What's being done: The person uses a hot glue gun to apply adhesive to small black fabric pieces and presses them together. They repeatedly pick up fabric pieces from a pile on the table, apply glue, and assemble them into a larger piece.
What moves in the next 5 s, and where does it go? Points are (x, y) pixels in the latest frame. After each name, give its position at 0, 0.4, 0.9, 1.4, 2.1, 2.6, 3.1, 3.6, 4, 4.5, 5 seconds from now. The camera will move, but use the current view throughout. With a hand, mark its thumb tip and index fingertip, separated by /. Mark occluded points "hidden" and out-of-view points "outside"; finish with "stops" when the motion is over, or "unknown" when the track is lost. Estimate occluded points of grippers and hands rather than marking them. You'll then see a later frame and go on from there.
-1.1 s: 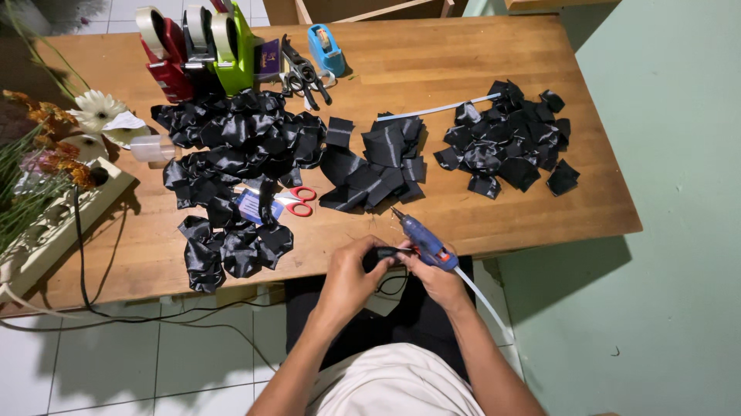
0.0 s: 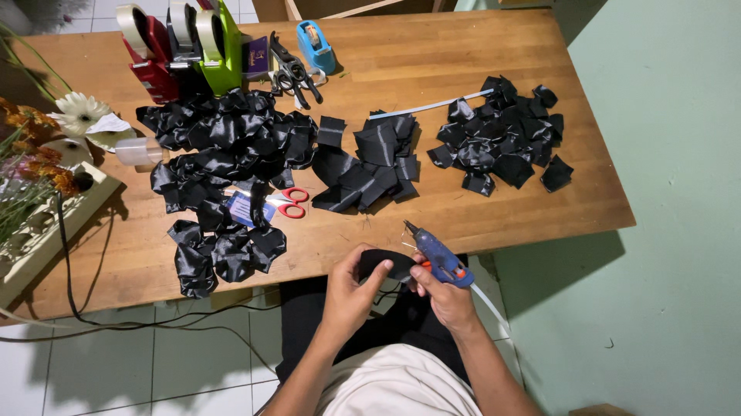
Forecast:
blue hot glue gun: (440, 255) (444, 256) (444, 257) (451, 254) (460, 270) (455, 268) (456, 261) (457, 269) (460, 278) (456, 282) (457, 262)
black satin fabric piece: (387, 263) (390, 265) (389, 266) (393, 264) (384, 252) (380, 258) (403, 265) (407, 281) (404, 287) (402, 289) (401, 276)
left hand: (390, 262)/(388, 262) (393, 266)/(392, 262) (393, 265)/(393, 262) (398, 263)/(392, 270) (378, 250)/(383, 240) (378, 253)/(384, 244) (408, 263)/(405, 262) (402, 264)/(411, 275) (404, 265)/(416, 279) (414, 270)/(415, 274) (413, 271)/(414, 265)
right hand: (411, 269)/(415, 259) (415, 267)/(417, 260) (415, 267)/(416, 262) (421, 266)/(423, 257) (451, 273)/(439, 278) (444, 269)/(441, 276) (416, 272)/(425, 264) (425, 271)/(424, 264) (424, 274)/(422, 271) (423, 271)/(423, 280) (424, 266)/(426, 264)

